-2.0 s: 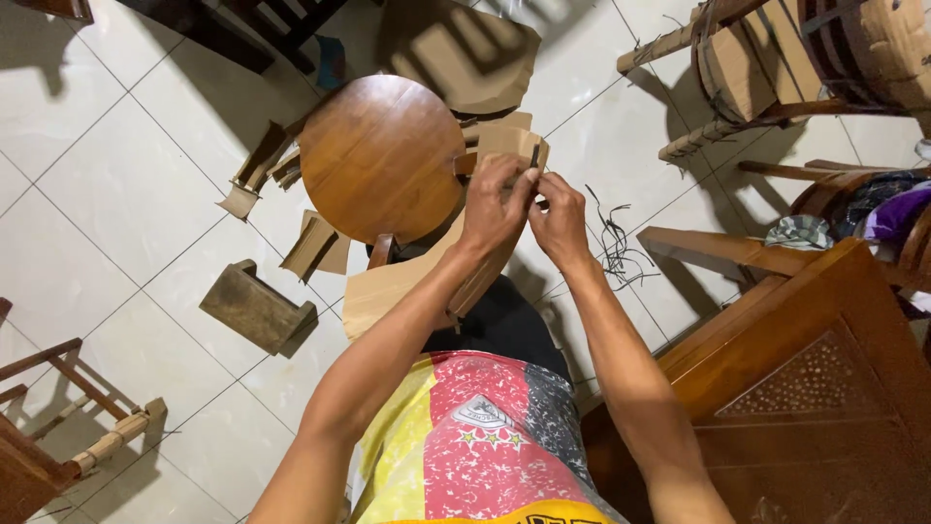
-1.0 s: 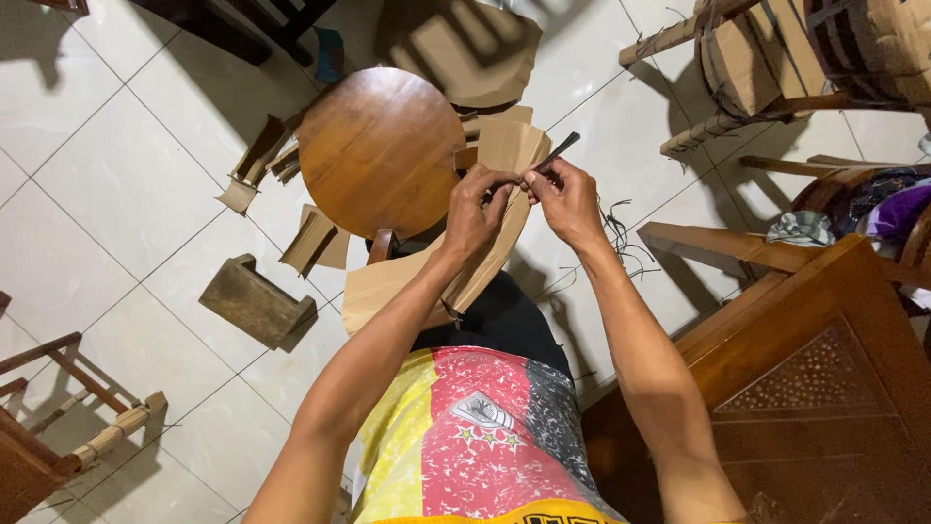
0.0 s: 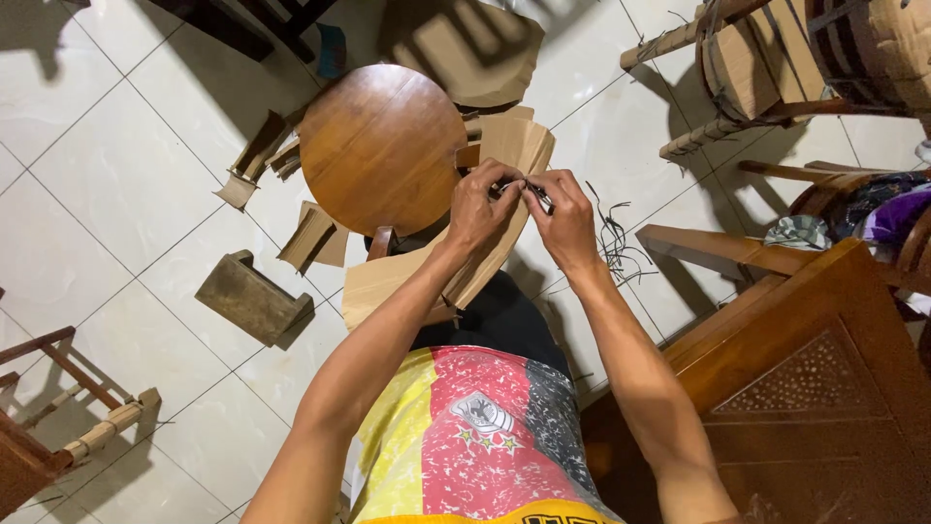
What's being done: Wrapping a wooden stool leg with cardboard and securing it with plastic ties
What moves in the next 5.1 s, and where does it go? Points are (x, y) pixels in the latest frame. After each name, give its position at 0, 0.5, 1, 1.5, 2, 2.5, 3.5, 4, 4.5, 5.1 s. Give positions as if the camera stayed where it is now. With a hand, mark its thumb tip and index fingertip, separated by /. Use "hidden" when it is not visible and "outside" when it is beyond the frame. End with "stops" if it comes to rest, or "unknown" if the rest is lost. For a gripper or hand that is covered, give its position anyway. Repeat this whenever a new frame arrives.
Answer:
black plastic tie: hidden hidden hidden hidden hidden hidden hidden (464, 338) (507, 364) (450, 274)
left hand: (522, 183)/(519, 183) (518, 190)/(503, 184) (528, 190)/(525, 189) (520, 198)/(516, 196) (488, 238)/(470, 205) (444, 306)/(439, 266) (414, 350)/(412, 299) unknown
right hand: (529, 190)/(528, 183) (533, 187)/(531, 182) (535, 176)/(538, 182) (545, 166)/(549, 166) (582, 210)/(564, 219) (464, 347)/(461, 349) (416, 374)/(416, 373) (448, 331)/(457, 334) (498, 368)/(504, 364) (450, 274)/(456, 267)

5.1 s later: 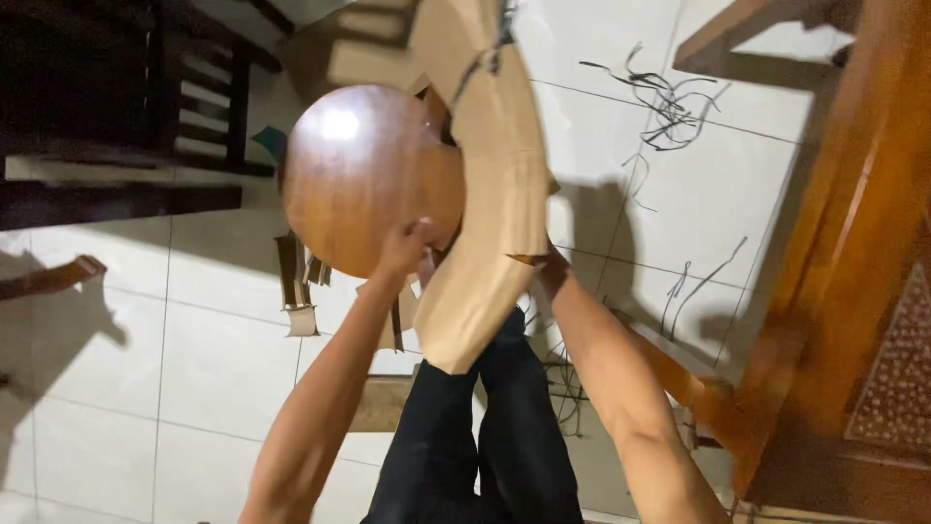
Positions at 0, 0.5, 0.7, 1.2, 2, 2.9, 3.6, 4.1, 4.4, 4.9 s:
black plastic tie: (515, 227) (381, 180) (427, 176) (551, 159) (492, 176) (545, 148) (539, 171) (529, 160) (545, 171) (535, 168)
left hand: (434, 219)/(437, 224) (394, 170)/(405, 176) (334, 147)/(347, 145) (408, 173)/(395, 146) (466, 174)/(472, 160) (543, 141)/(550, 134) (524, 141)/(508, 171) (482, 151)/(498, 157) (465, 152)/(476, 157) (465, 154)/(482, 163)
right hand: (514, 225)/(515, 214) (529, 216)/(526, 199) (568, 215)/(564, 196) (626, 203)/(584, 143) (581, 173)/(544, 173) (544, 165)/(520, 160) (533, 156)/(540, 161) (571, 146)/(566, 157) (592, 158)/(590, 164) (559, 161)/(556, 140)

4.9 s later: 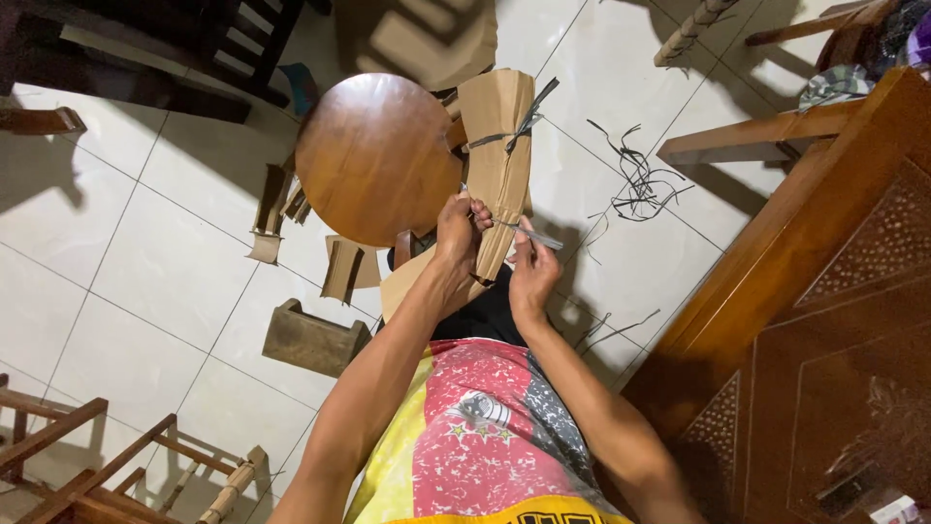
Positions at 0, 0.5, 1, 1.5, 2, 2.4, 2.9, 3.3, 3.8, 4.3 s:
left hand: (461, 190)/(471, 202) (458, 197)/(470, 210) (516, 211)/(508, 205) (496, 226)/(500, 215) (499, 221)/(496, 217) (495, 220)/(495, 219) (509, 230)/(497, 225) (502, 232)/(499, 230) (496, 228)/(489, 229) (475, 254)/(462, 223)
right hand: (519, 230)/(523, 215) (504, 206)/(499, 217) (511, 221)/(506, 223) (510, 214)/(513, 214) (508, 212)/(509, 213) (504, 225)/(503, 221) (510, 225)/(506, 222) (502, 222)/(508, 221) (514, 209)/(518, 205) (596, 216)/(595, 217)

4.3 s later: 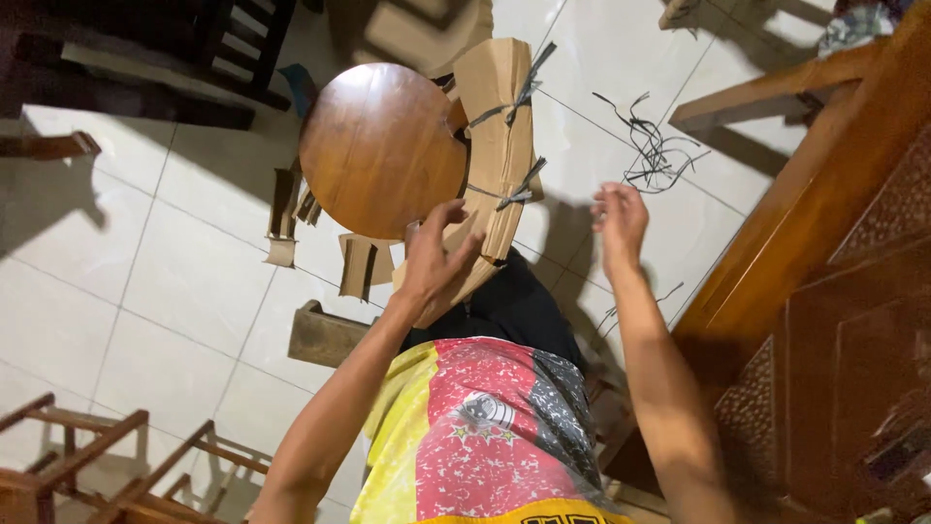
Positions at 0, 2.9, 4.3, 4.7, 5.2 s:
black plastic tie: hidden (569, 377) (436, 243) (418, 246) (422, 273)
left hand: (481, 239)/(465, 208) (417, 271)/(409, 265) (443, 234)/(439, 243) (419, 230)/(425, 232) (416, 269)/(419, 266)
right hand: (604, 190)/(603, 191) (563, 385)/(562, 376) (469, 276)/(464, 273) (488, 303)/(483, 304) (480, 331)/(476, 326)

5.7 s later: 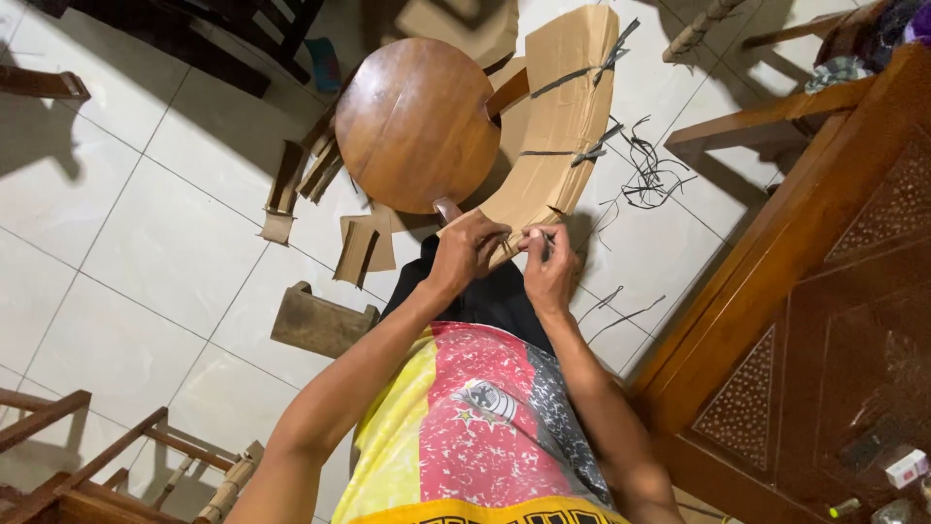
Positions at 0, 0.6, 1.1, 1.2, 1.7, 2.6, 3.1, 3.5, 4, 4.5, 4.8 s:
black plastic tie: (516, 237) (522, 228) (523, 227) (524, 226) (511, 224) (497, 240) (507, 256) (507, 248) (502, 245) (497, 234) (514, 228)
left hand: (500, 237)/(506, 231) (503, 240)/(501, 238) (516, 229)/(514, 225) (517, 229)/(513, 225) (505, 221)/(505, 221) (482, 216)/(487, 221) (491, 206)/(493, 211) (491, 206)/(494, 213) (490, 206)/(493, 210) (474, 220)/(483, 229) (514, 233)/(509, 231)
right hand: (536, 231)/(528, 235) (512, 227)/(515, 222) (522, 230)/(514, 217) (521, 229)/(510, 217) (509, 229)/(509, 230) (508, 265)/(509, 268) (534, 261)/(523, 266) (513, 265)/(512, 245) (507, 263)/(499, 254) (510, 239)/(509, 234) (519, 239)/(514, 234)

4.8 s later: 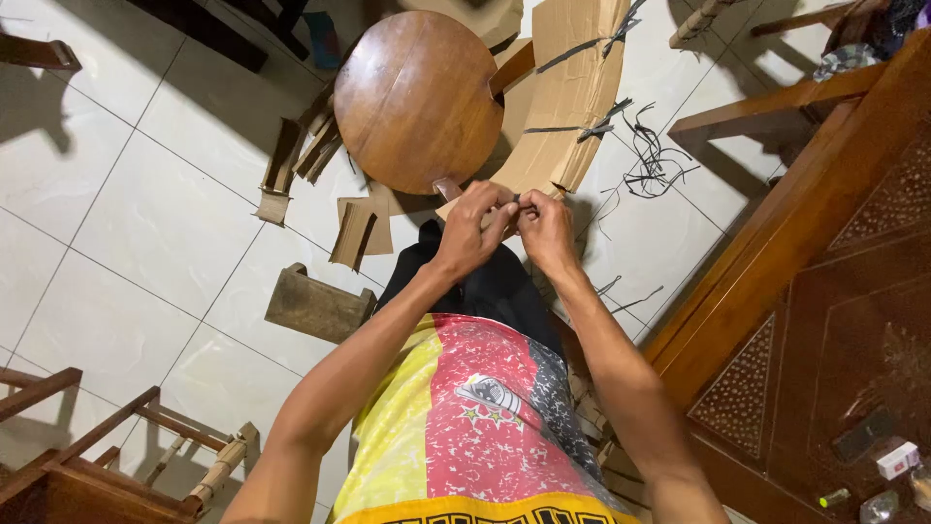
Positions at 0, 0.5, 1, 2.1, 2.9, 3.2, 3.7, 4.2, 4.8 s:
black plastic tie: (516, 202) (516, 203) (512, 212) (506, 219) (506, 221) (506, 219) (500, 211) stops
left hand: (516, 206)/(511, 205) (507, 216)/(499, 214) (503, 223)/(507, 213) (503, 220)/(501, 216) (493, 214)/(496, 214) (497, 216)/(499, 212) (489, 207)/(485, 186) (504, 228)/(505, 217) (505, 224)/(503, 216)

